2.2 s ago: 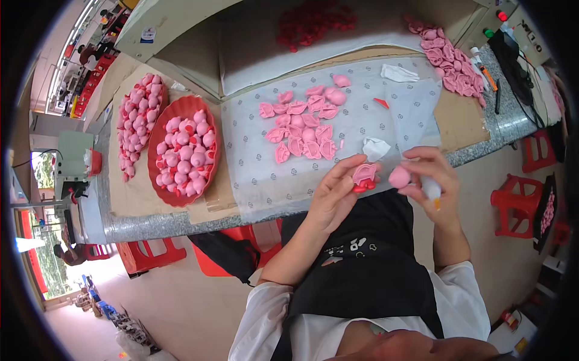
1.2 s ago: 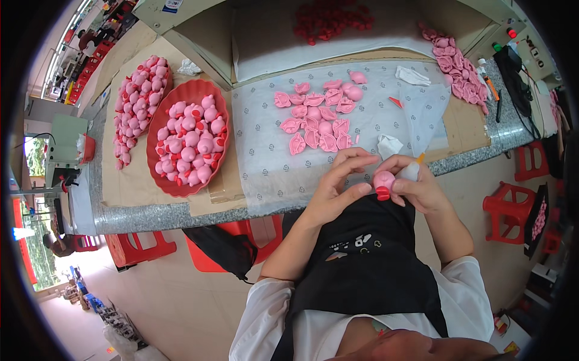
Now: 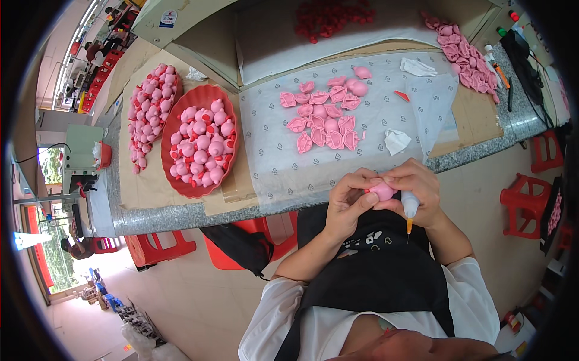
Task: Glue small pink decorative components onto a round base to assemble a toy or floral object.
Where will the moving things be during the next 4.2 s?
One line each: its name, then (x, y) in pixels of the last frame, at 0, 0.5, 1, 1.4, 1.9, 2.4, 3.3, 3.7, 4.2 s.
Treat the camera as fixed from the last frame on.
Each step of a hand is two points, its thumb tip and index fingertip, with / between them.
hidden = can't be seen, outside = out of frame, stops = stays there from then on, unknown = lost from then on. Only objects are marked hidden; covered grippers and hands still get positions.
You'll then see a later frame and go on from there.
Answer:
glue bottle with orange nozzle: (410, 204) (406, 193) (405, 182) (411, 147) (390, 164) (423, 160) (380, 192) (412, 160) (408, 174)
pink toy half with red feet: (378, 191) (366, 188) (356, 178) (346, 164) (359, 172) (358, 164) (354, 166) (343, 157) (366, 171)
pink domed toy half: (384, 190) (368, 186) (358, 177) (345, 159) (358, 168) (356, 161) (356, 161) (342, 155) (367, 169)
crumpled white tissue: (396, 141) (396, 141) (396, 141) (398, 138) (364, 159) (393, 152) (360, 168) (386, 135) (394, 126)
left hand: (374, 198)/(374, 187) (352, 191)/(354, 182) (359, 191)/(357, 165) (328, 161)/(351, 155) (342, 169)/(365, 161) (353, 164)/(362, 154) (361, 170)/(353, 153) (334, 162)/(343, 140) (351, 178)/(355, 159)
right hand: (377, 207)/(390, 183) (373, 199)/(381, 183) (374, 188)/(376, 169) (402, 146)/(405, 134) (363, 170)/(366, 162) (399, 154)/(404, 146) (365, 176)/(367, 169) (388, 154)/(392, 132) (374, 177)/(380, 167)

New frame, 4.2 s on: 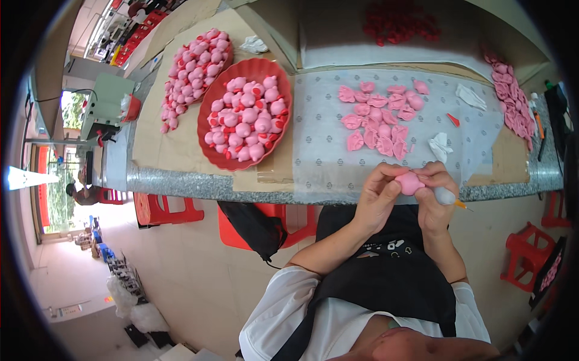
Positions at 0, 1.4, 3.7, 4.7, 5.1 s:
glue bottle with orange nozzle: (445, 196) (473, 149) (433, 204) (437, 186) (460, 184)
pink hollow toy half: hidden hidden (405, 194) (410, 187) (401, 174)
red toy feet: hidden hidden (419, 195) (416, 196) (402, 187)
left hand: (393, 188)/(399, 170) (272, 98)/(259, 83) (412, 196)/(397, 191) (405, 207)/(409, 177) (388, 179)/(402, 155)
right hand: (414, 191)/(422, 183) (455, 148)/(453, 137) (409, 205)/(412, 192) (418, 193)/(419, 183) (455, 193)/(461, 170)

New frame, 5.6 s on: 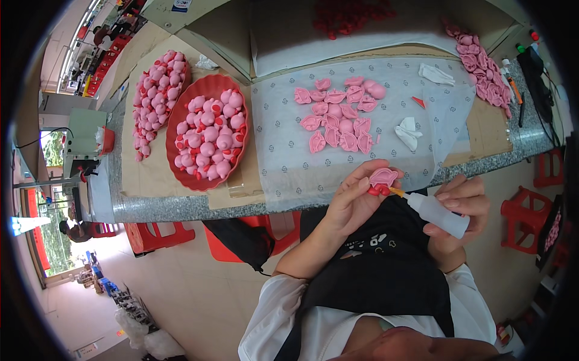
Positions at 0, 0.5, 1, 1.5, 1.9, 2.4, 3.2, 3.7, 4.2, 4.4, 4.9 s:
glue bottle with orange nozzle: (437, 214) (422, 217) (425, 215) (436, 207) (433, 207) (425, 212) (422, 214) (426, 210) stops
right hand: (414, 232)/(449, 205) (398, 231)/(431, 208) (401, 227)/(434, 204) (413, 220)/(446, 199) (414, 218)/(446, 196) (401, 224)/(436, 202) (397, 227)/(430, 205) (401, 220)/(433, 202) (404, 216)/(437, 198) stops

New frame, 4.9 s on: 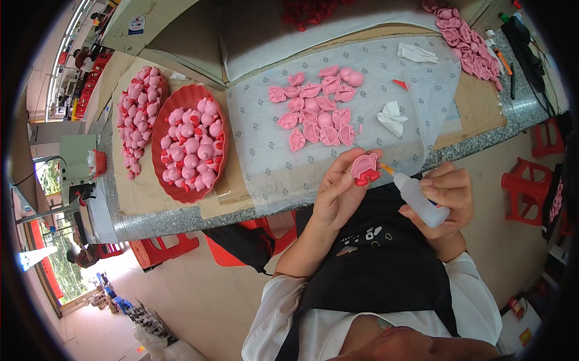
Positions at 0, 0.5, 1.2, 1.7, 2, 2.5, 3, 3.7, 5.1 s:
glue bottle with orange nozzle: (421, 200) (415, 204) (422, 204) (423, 208) (419, 202) (417, 213) (415, 214) (410, 214) (470, 68)
right hand: (394, 210)/(428, 191) (390, 212)/(420, 195) (395, 216)/(428, 194) (400, 220)/(431, 199) (397, 213)/(428, 194) (394, 224)/(426, 204) (390, 226)/(425, 204) (385, 229)/(417, 206) (465, 68)/(472, 59)

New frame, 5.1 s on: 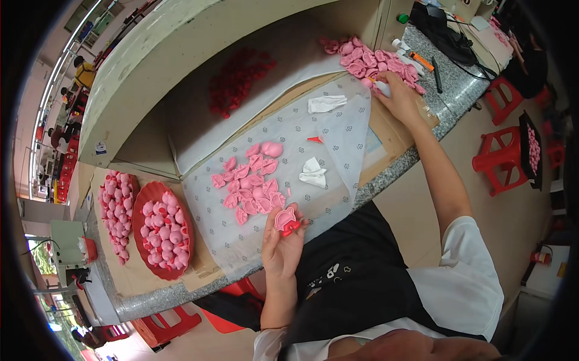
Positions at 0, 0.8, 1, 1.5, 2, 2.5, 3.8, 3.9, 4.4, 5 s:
glue bottle with orange nozzle: (383, 88) (404, 137) (348, 217) (332, 226) (334, 216) (317, 219) (313, 241) (314, 240) (322, 234) (325, 195)
pink hollow toy half: (285, 218) (295, 214) (303, 215) (302, 226) (310, 231) (300, 231) (285, 248) (283, 248) (285, 245) (271, 235)
red toy feet: (290, 227) (299, 223) (305, 227) (305, 237) (310, 242) (307, 239) hidden hidden hidden (281, 241)
pink domed toy half: (367, 83) (381, 133) (317, 220) (304, 227) (313, 229) (302, 228) (286, 246) (284, 247) (286, 244) (269, 233)
left hand: (273, 231)/(277, 207) (281, 224)/(286, 199) (289, 225)/(296, 199) (296, 232)/(295, 203) (304, 240)/(300, 208) (299, 244)/(295, 215) (278, 257)/(277, 246) (271, 256)/(272, 246) (277, 254)/(276, 245) (269, 244)/(273, 220)
right hand: (378, 91)/(382, 78) (381, 140)/(384, 126) (325, 228)/(316, 208) (312, 239)/(305, 216) (325, 245)/(309, 222) (307, 227)/(297, 226) (291, 256)/(285, 238) (289, 259)/(285, 241) (296, 252)/(300, 242) (305, 204)/(296, 188)

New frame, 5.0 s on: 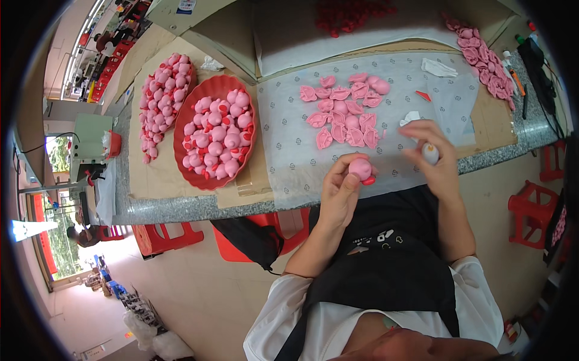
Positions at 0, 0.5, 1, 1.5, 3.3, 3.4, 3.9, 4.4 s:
glue bottle with orange nozzle: (430, 153) (433, 153) (441, 154) (402, 184) (422, 181) (421, 180) (428, 83) (366, 19)
crumpled white tissue: (410, 119) (404, 147) (417, 146) (378, 174) (404, 135) stops
pink hollow toy half: (360, 171) (364, 162) (367, 169) (368, 170) (386, 182) (385, 182) (229, 125) (233, 113)
pink domed toy half: (359, 168) (363, 159) (366, 167) hidden (387, 181) (386, 181) (229, 124) (233, 112)
left hand: (359, 179)/(365, 156) (349, 161)/(371, 154) (365, 176)/(369, 154) (377, 175)/(372, 153) (387, 187)/(380, 165) (387, 187)/(382, 166) (244, 128)/(228, 118) (277, 128)/(273, 115)
right hand: (406, 153)/(406, 133) (408, 155)/(410, 141) (406, 159)/(414, 151) (381, 176)/(387, 165) (390, 184)/(395, 177) (390, 184)/(395, 176) (410, 90)/(407, 78) (363, 25)/(360, 11)

